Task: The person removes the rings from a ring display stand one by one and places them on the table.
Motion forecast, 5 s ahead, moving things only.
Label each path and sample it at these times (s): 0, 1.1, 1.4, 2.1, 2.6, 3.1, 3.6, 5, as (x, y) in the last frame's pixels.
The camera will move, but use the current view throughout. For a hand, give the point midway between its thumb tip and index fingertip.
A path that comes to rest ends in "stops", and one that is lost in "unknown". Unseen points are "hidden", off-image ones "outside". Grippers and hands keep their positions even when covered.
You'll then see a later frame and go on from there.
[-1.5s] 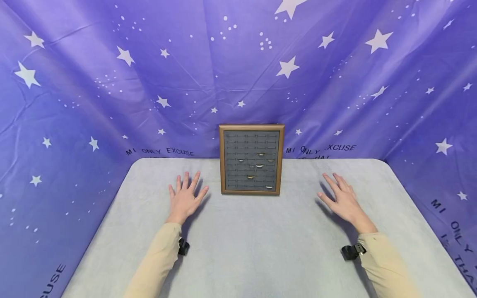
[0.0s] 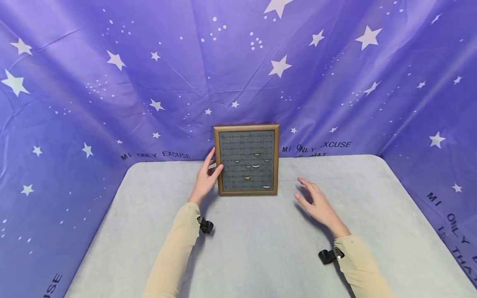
thin gold ring: (257, 154) (257, 154) (257, 154) (257, 154) (257, 154) (257, 154) (256, 156) (266, 168)
right hand: (301, 187) (292, 170) (288, 165) (270, 156) (260, 156) (257, 157) (258, 156) (271, 170)

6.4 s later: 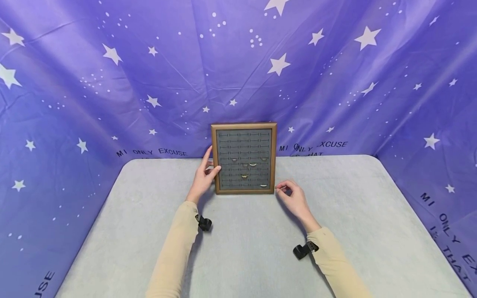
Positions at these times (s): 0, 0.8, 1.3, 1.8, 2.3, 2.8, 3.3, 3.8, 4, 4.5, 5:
thin gold ring: (277, 188) (286, 197) stops
right hand: (281, 190) (291, 197) (293, 198) (293, 197) (285, 190) (280, 182) (272, 173) (261, 169) (256, 166) (247, 161) (240, 160)

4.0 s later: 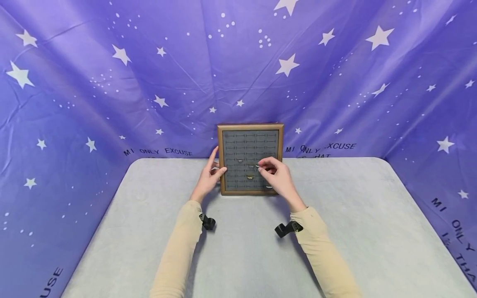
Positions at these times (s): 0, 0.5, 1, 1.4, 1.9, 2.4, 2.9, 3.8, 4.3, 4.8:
thin silver ring: (240, 161) (240, 161) (240, 161) (240, 161) (240, 161) (240, 163) (242, 165) (253, 171) (259, 178) (266, 192)
right hand: (263, 167) (254, 162) (246, 161) (242, 163) (241, 164) (244, 166) (245, 166) (258, 172) (263, 179) (270, 193)

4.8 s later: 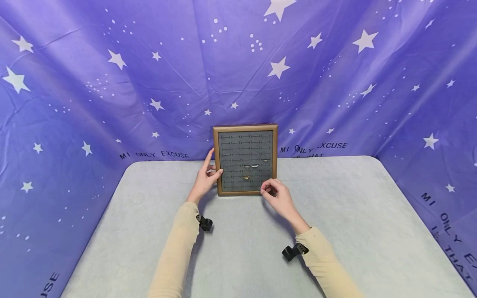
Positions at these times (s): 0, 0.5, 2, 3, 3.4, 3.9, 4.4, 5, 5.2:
thin silver ring: (262, 191) (276, 194) (300, 199) (300, 198) (301, 198) hidden hidden hidden hidden
right hand: (266, 192) (280, 194) (305, 201) (305, 198) (305, 192) (298, 184) (286, 176) (276, 162) (273, 161)

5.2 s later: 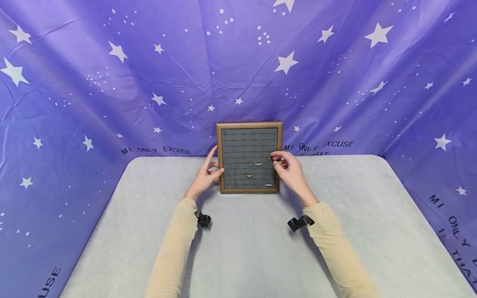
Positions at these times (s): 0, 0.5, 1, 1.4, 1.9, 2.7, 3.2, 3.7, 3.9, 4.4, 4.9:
thin metal ring: (270, 158) (270, 158) (268, 159) (268, 160) (272, 165) (281, 171) (289, 172) (298, 178) (301, 180) (308, 184) (313, 189)
right hand: (277, 159) (272, 161) (271, 161) (273, 161) (276, 166) (285, 174) (294, 175) (304, 180) (306, 182) (314, 187) (320, 191)

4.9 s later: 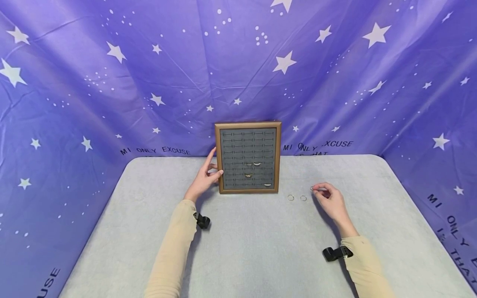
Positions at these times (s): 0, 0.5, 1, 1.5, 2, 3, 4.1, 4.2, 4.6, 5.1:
thin metal ring: (312, 189) (314, 194) (315, 197) stops
right hand: (319, 191) (321, 196) (322, 199) (322, 197) (312, 191) (282, 171) (259, 166) (257, 166) (253, 166) (250, 167)

